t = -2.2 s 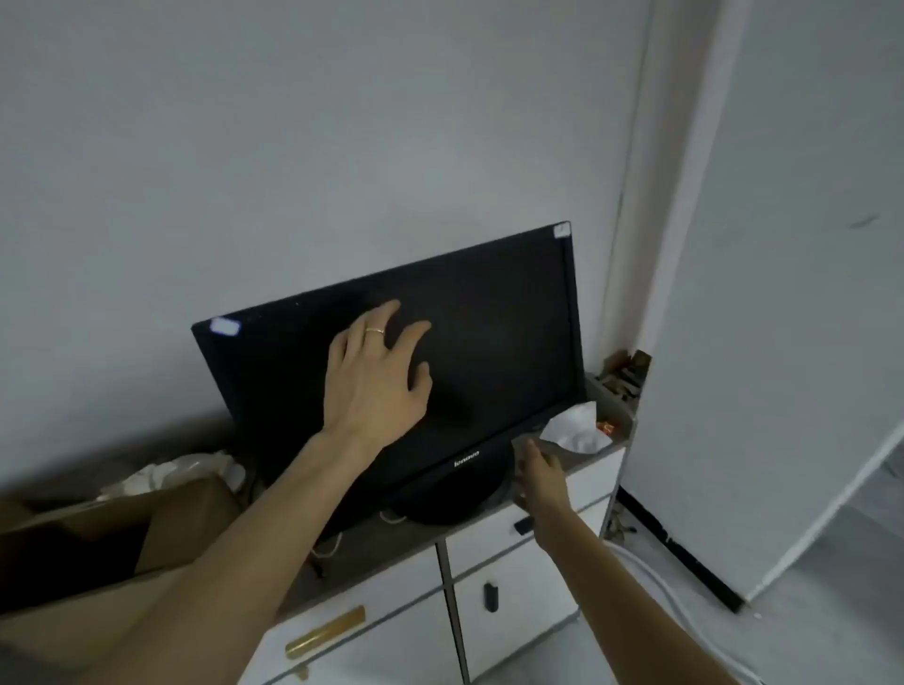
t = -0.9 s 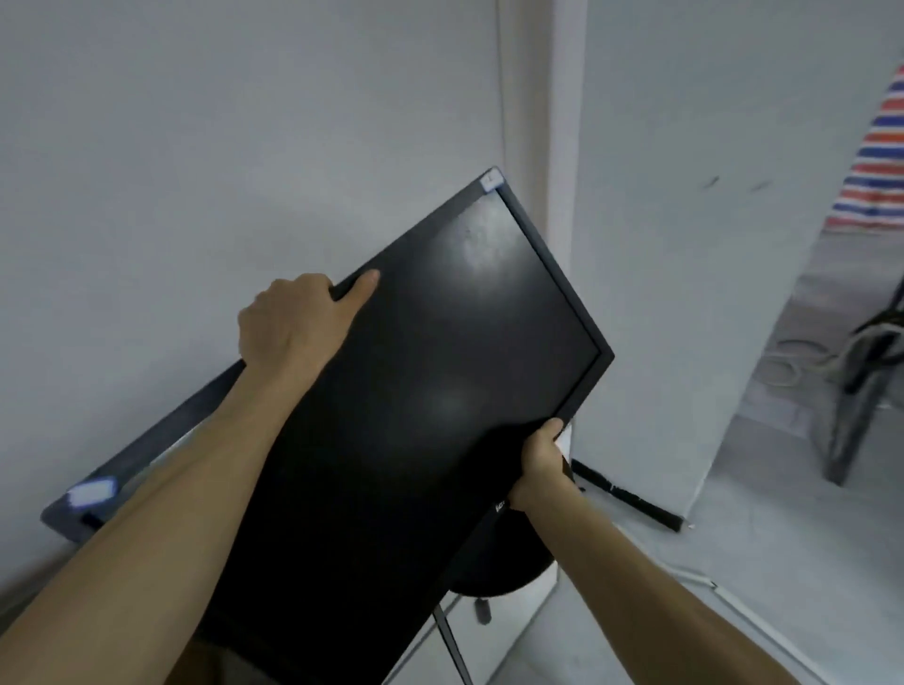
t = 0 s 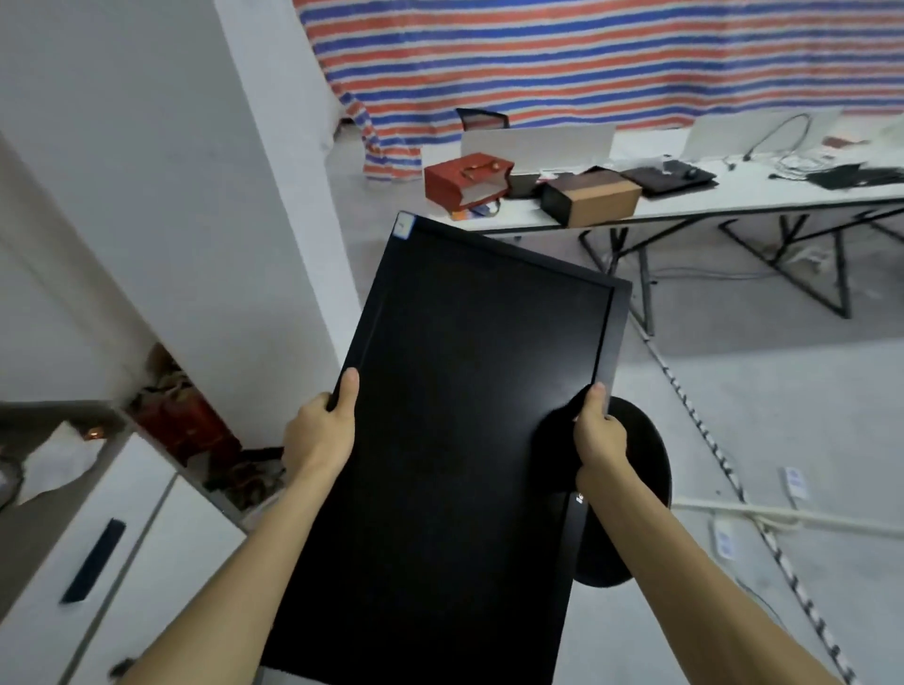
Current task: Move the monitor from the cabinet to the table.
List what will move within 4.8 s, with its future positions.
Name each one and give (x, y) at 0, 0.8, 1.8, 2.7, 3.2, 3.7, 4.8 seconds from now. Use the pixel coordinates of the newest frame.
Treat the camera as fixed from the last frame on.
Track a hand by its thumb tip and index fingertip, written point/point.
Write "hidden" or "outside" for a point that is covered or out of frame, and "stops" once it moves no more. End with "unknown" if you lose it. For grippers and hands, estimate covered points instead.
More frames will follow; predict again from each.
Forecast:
black Lenovo monitor: (459, 452) (730, 316) (856, 199) outside outside outside outside
left hand: (349, 369)/(349, 419) (638, 262)/(613, 293) (781, 178)/(778, 200) (886, 127)/(855, 162) outside outside outside
right hand: (596, 385)/(582, 417) (846, 293)/(835, 327) outside outside outside outside outside

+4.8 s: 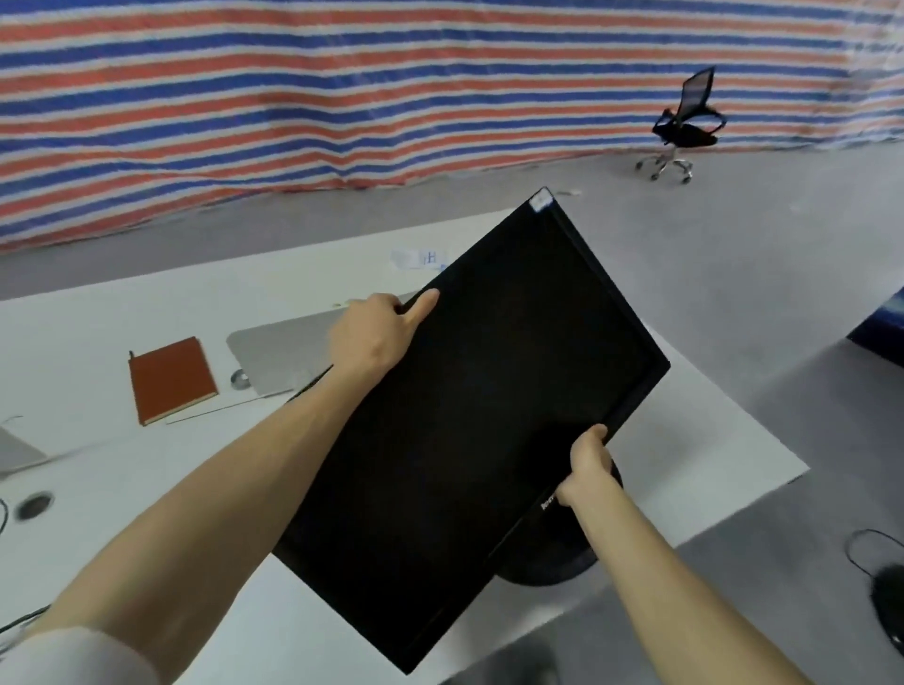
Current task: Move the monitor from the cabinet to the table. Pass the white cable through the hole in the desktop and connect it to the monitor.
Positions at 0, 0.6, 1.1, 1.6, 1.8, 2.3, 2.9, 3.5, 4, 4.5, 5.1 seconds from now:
black Lenovo monitor: (473, 424) (483, 315) (484, 296) (480, 303) (479, 302) (468, 320) (443, 329) (429, 335) (428, 344) (429, 325) (429, 325)
left hand: (433, 291)/(400, 333) (497, 230)/(456, 246) (508, 229)/(466, 235) (488, 282)/(485, 260) (484, 372)/(484, 366) (422, 396)/(432, 398) (393, 392)/(401, 396) (394, 390)/(399, 391) (403, 389)/(409, 392) (408, 415)/(406, 418) outside
right hand: (599, 426)/(577, 450) (548, 355)/(521, 375) (534, 330)/(505, 348) (530, 334)/(518, 353) (529, 355)/(515, 375) (528, 350)/(520, 367) (505, 352)/(496, 364) (499, 354)/(489, 369) (501, 354)/(493, 363) (437, 387)/(430, 385) (158, 623)/(142, 617)

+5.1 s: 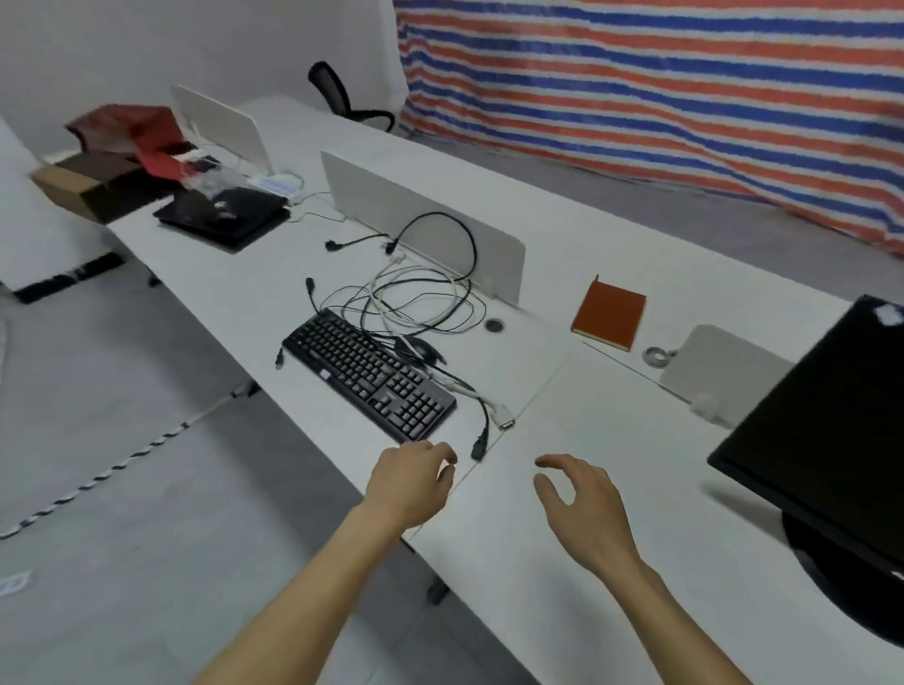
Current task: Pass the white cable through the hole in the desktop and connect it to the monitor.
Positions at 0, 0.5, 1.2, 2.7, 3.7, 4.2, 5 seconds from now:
white video cable: (417, 308) (417, 308) (417, 308) (514, 356) (508, 231) (563, 315) (633, 591)
left hand: (450, 461)/(453, 453) (393, 416)/(399, 413) (401, 391)/(404, 383) (498, 310)/(509, 310) (402, 148)/(410, 142) (540, 254)/(544, 262) (632, 402)/(651, 420)
right hand: (541, 474)/(534, 458) (479, 408)/(478, 397) (442, 381)/(449, 380) (561, 353)/(573, 393) (586, 251)/(582, 290) (561, 308)/(565, 343) (684, 651)/(670, 666)

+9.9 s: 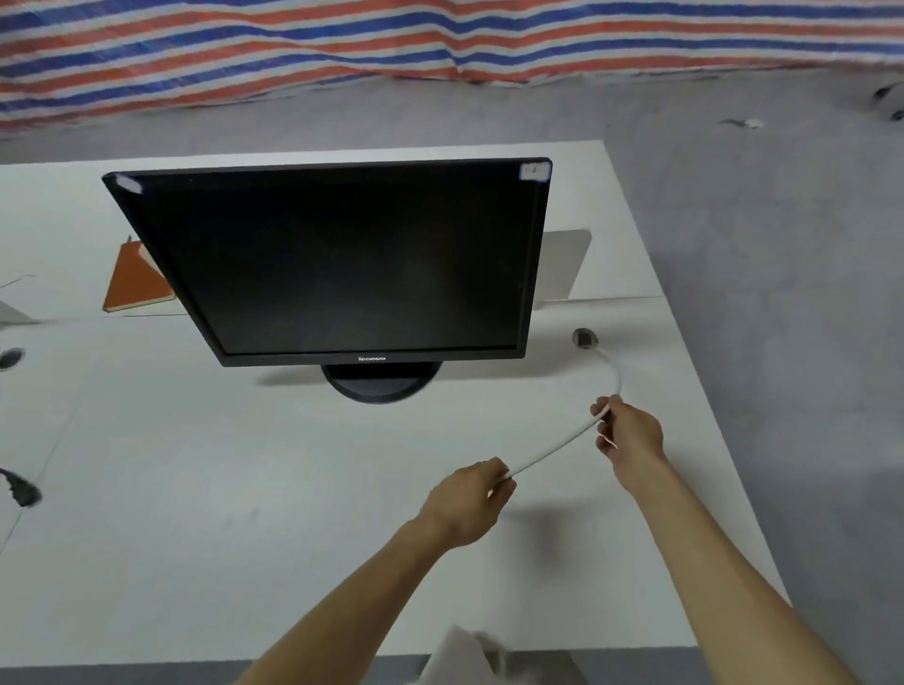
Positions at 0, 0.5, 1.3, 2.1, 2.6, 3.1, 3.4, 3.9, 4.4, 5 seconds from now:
black Lenovo monitor: (353, 266) (353, 266) (353, 266) (353, 266) (353, 266) (362, 276) (354, 280) (339, 367) (372, 517) (384, 543)
white video cable: (565, 442) (625, 461) (648, 460) (654, 440) stops
left hand: (509, 479)/(498, 487) (523, 539)/(523, 543) (590, 535)/(577, 512) (545, 525)/(535, 502) (287, 250)/(288, 279) (212, 146)/(213, 200) (187, 163)/(161, 248) (90, 347)/(122, 361) (185, 627)/(224, 624) (263, 647)/(266, 663)
right hand: (611, 404)/(596, 404) (600, 477)/(597, 479) (662, 502)/(656, 498) (634, 516)/(656, 479) (440, 252)/(468, 282) (368, 140)/(405, 188) (371, 168)/(404, 194) (375, 344)/(383, 357) (425, 637)/(437, 624) (433, 637)/(440, 643)

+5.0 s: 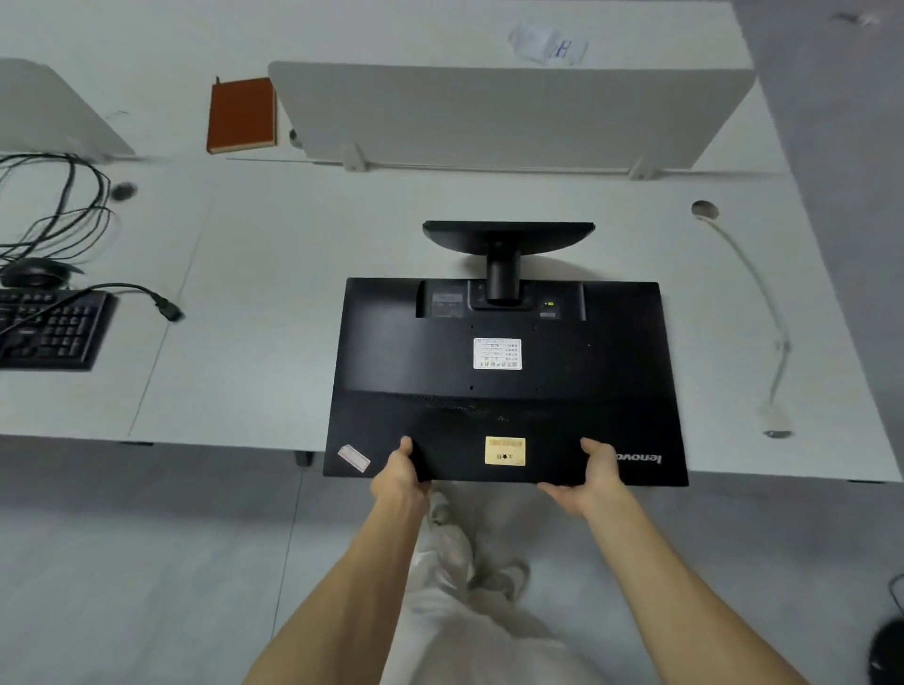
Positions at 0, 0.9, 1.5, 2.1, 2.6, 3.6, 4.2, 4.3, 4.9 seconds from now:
black Lenovo monitor: (504, 379) (499, 361) (506, 354) stops
white video cable: (777, 322) (777, 322) (779, 336) (667, 282) (569, 259) (554, 245) (546, 258) stops
left hand: (419, 437)/(415, 455) (506, 398)/(488, 397) (637, 400)/(652, 348) (633, 318)/(639, 322) (481, 289)/(485, 299) (458, 266)/(461, 258) (461, 275)/(463, 265) stops
right hand: (575, 439)/(570, 452) (597, 413)/(590, 423) (761, 408)/(787, 406) (636, 330)/(641, 322) (492, 293)/(483, 297) (477, 268)/(477, 262) (475, 281)/(475, 268) (474, 283)/(472, 269) (475, 281)/(468, 270)

